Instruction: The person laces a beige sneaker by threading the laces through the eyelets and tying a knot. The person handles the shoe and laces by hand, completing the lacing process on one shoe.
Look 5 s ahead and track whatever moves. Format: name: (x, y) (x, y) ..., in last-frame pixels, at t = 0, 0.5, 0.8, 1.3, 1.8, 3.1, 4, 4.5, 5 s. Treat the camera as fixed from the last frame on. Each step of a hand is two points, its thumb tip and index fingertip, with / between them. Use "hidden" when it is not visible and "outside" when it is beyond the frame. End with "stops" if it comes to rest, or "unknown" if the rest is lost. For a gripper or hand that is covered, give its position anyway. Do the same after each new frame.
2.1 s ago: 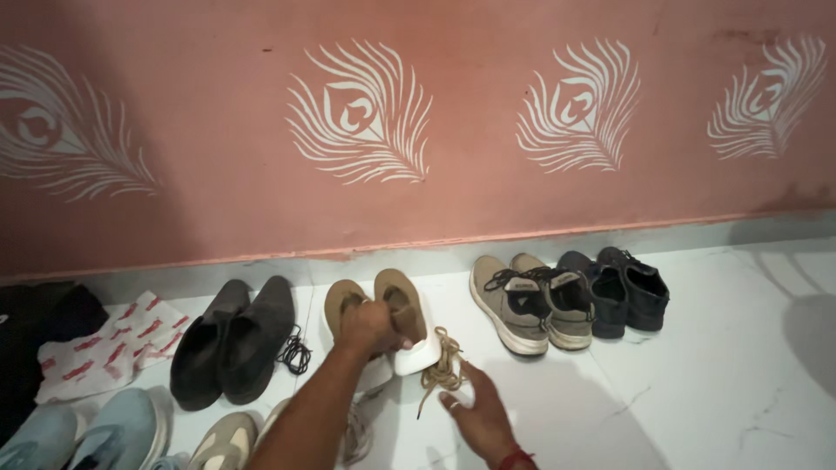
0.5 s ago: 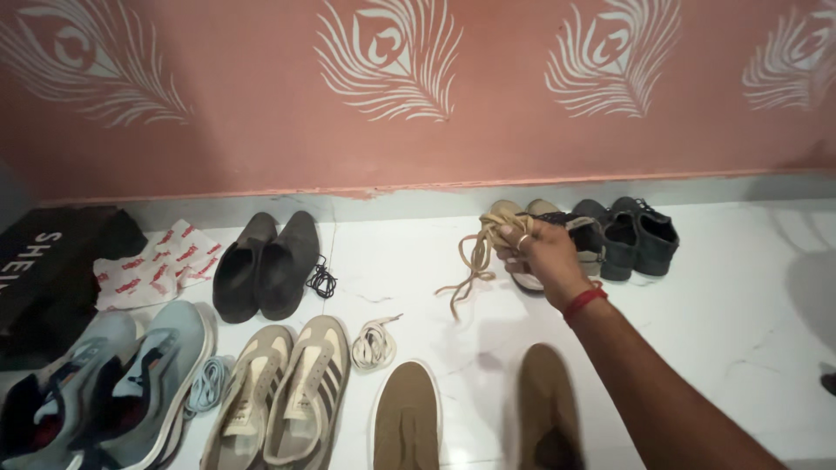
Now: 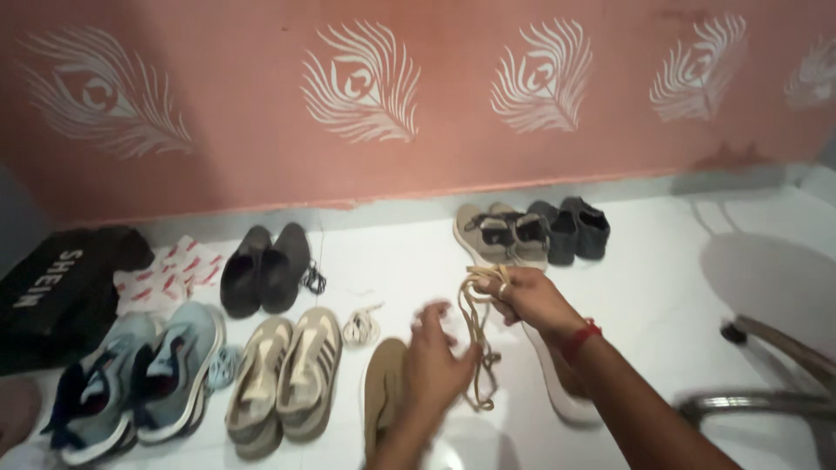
tan sneaker with white sole: (385, 398) (385, 398) (385, 398) (385, 398) (385, 398) (385, 398) (385, 398) (360, 418) (359, 441)
tan shoelace: (479, 326) (443, 376) (398, 313) (429, 308) (362, 362) (388, 375) (495, 381) (445, 403) (485, 426)
tan shoelace: (485, 300) (491, 364) (567, 339) (580, 296) (551, 326) stops
left hand: (479, 347)/(451, 310) (411, 364)/(414, 359) (226, 321)/(229, 312) (86, 295)/(101, 286) (427, 379)/(427, 366) (333, 374)/(336, 378) (387, 403)/(397, 393) (364, 411)/(350, 385) (354, 429)/(378, 414)
right hand: (481, 281)/(471, 282) (507, 332)/(490, 328) (606, 277)/(595, 280) (704, 223)/(702, 219) (493, 342)/(495, 291) (427, 372)/(422, 372) (421, 418)/(413, 347) (444, 370)/(446, 367) (453, 362)/(450, 365)

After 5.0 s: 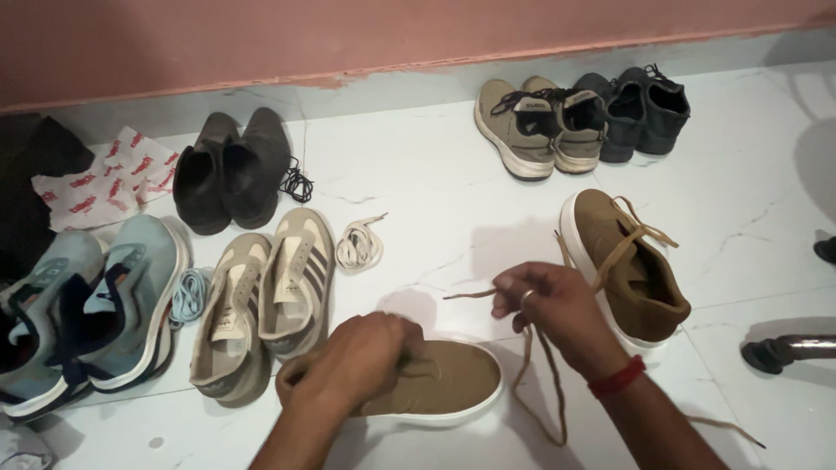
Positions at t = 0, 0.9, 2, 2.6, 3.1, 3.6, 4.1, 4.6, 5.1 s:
tan shoelace: (538, 359) (560, 323) (577, 333) (582, 328) (578, 326) (576, 325) (574, 327) (576, 325) (583, 327)
left hand: (388, 358)/(414, 342) (445, 356)/(442, 347) (397, 395)/(399, 391) (418, 370)/(411, 373) (412, 370)/(418, 363) (424, 371)/(431, 373) (434, 375)/(441, 369) (443, 374)/(449, 356) (443, 362)/(443, 355)
right hand: (505, 289)/(500, 292) (460, 348)/(450, 317) (452, 362)/(447, 357) (448, 358)/(444, 352) (457, 361)/(442, 350) (465, 365)/(454, 354) (472, 365)/(459, 356) (469, 374)/(452, 357) (471, 376)/(450, 354)

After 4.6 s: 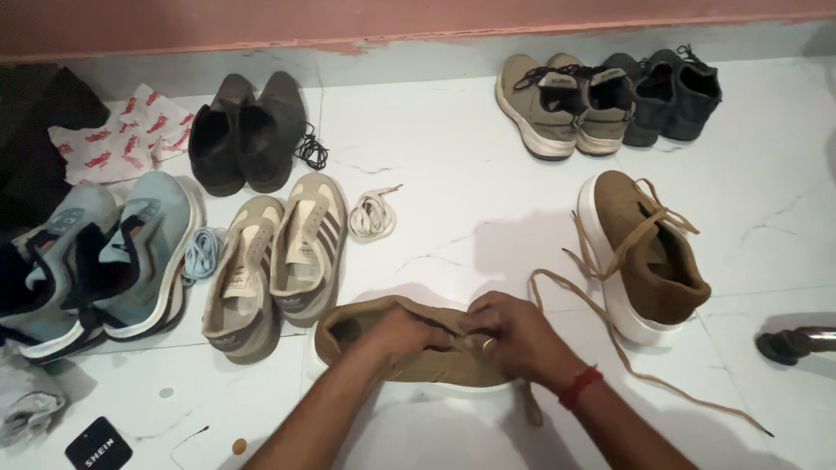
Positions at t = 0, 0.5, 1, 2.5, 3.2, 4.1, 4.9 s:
tan sneaker with white sole: (418, 347) (420, 346) (413, 303) (394, 312) (394, 312) (415, 324) (412, 325)
tan shoelace: (588, 303) (594, 306) (573, 290) (551, 259) (524, 292) (539, 285) (539, 288)
left hand: (451, 343)/(458, 327) (452, 333)/(452, 326) (400, 282)/(405, 298) (430, 284)/(429, 288) (456, 285)/(466, 272) (442, 325)/(426, 313) (445, 312)/(438, 313)
right hand: (477, 344)/(462, 327) (480, 345)/(461, 324) (633, 296)/(632, 289) (737, 196)/(718, 197) (594, 254)/(610, 222) (487, 313)/(480, 306) (482, 318)/(479, 313)

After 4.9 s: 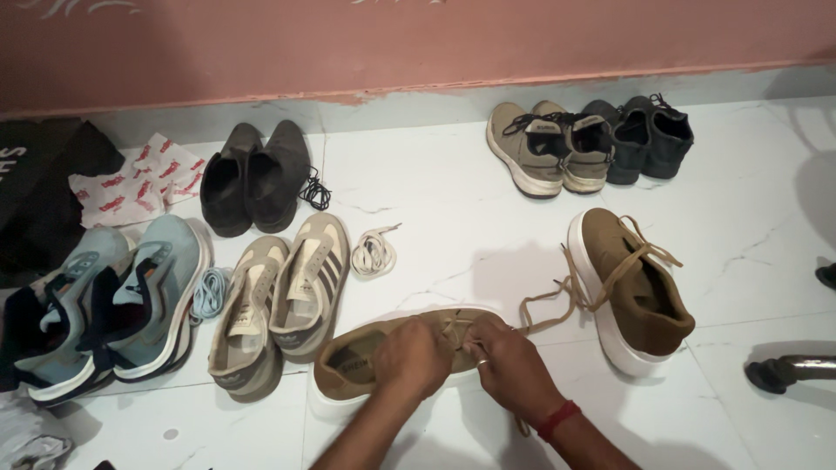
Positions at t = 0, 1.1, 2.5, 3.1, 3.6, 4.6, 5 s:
tan shoelace: (529, 320) (529, 323) (535, 327) (538, 328) (539, 339) (507, 375) (494, 390)
left hand: (442, 344)/(435, 346) (434, 341)/(448, 346) (432, 366)/(456, 354) (443, 358)/(465, 356) (451, 360)/(462, 355) (420, 354)/(428, 353) (419, 364)/(418, 358)
right hand: (476, 349)/(474, 345) (473, 361)/(452, 341) (473, 373)/(466, 368) (470, 367)/(472, 363) (469, 373)/(473, 368) (485, 371)/(473, 328) (472, 343)/(463, 329)

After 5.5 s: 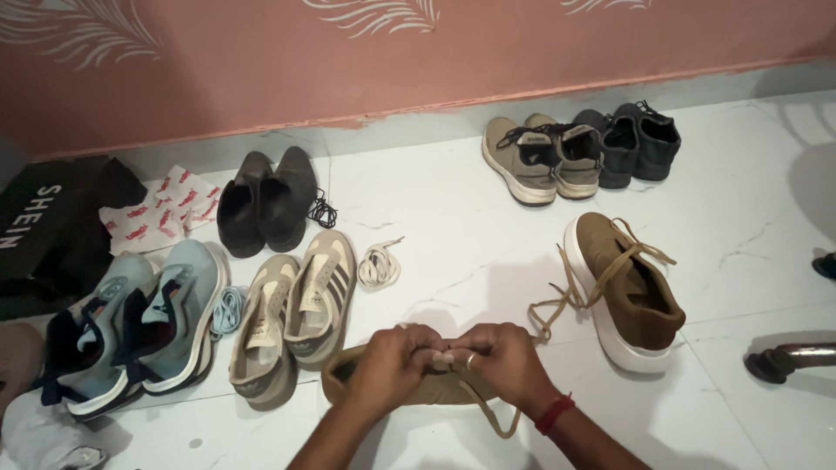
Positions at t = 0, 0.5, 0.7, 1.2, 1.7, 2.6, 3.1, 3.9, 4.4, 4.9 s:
tan sneaker with white sole: (418, 376) (419, 379) (417, 380) (414, 373) (412, 369) (395, 375) (392, 374) (389, 379) (388, 378) (402, 378)
tan shoelace: (486, 389) (486, 392) (484, 392) (483, 391) (477, 378) (310, 298) (271, 274) (314, 353) (304, 354) (313, 359)
left hand: (436, 354)/(439, 347) (444, 355)/(456, 342) (444, 357)/(454, 346) (440, 348)/(442, 343) (420, 333)/(423, 331) (85, 202)/(111, 205) (14, 163)/(38, 166) (393, 382)/(379, 375) (396, 372)/(387, 369) (435, 376)/(420, 371)
right hand: (453, 355)/(450, 349) (454, 363)/(450, 359) (453, 366)/(450, 362) (476, 370)/(471, 366) (496, 363)/(455, 337) (483, 323)/(476, 310) (466, 402)/(455, 330) (446, 370)/(438, 366) (433, 380)/(430, 372) (460, 366)/(466, 361)

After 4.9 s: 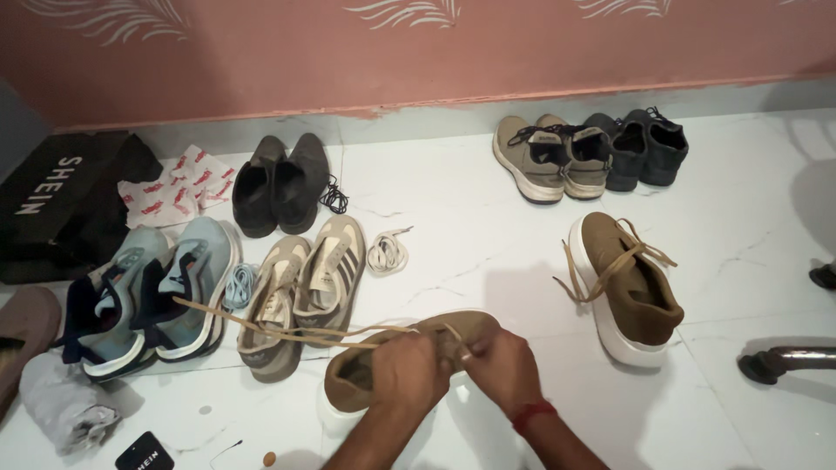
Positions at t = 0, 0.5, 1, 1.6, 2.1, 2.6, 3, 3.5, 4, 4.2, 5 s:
tan sneaker with white sole: (411, 363) (420, 360) (414, 362) (423, 360) (424, 362) (428, 365) (427, 365) (427, 364) (415, 372) (414, 375) (409, 383)
tan shoelace: (327, 339) (333, 347) (325, 350) (336, 340) (338, 345) (341, 345) (340, 345) (341, 348) (323, 353) (328, 349) (386, 345)
left hand: (443, 362)/(429, 357) (424, 353)/(441, 340) (420, 348)/(428, 347) (445, 353)/(436, 348) (439, 353)/(443, 348) (433, 353)/(431, 357) (428, 351)/(427, 353) (431, 354)/(429, 355) (412, 356)/(404, 353) (396, 358)/(396, 354) (396, 361)/(392, 348)
right hand: (468, 355)/(474, 350) (462, 354)/(464, 348) (460, 350)/(461, 346) (483, 344)/(477, 335) (474, 349)/(477, 343) (488, 357)/(476, 338) (490, 355)/(477, 341) (485, 337)/(478, 348) (483, 333)/(465, 316) (481, 335)/(468, 317) (472, 350)/(457, 332)

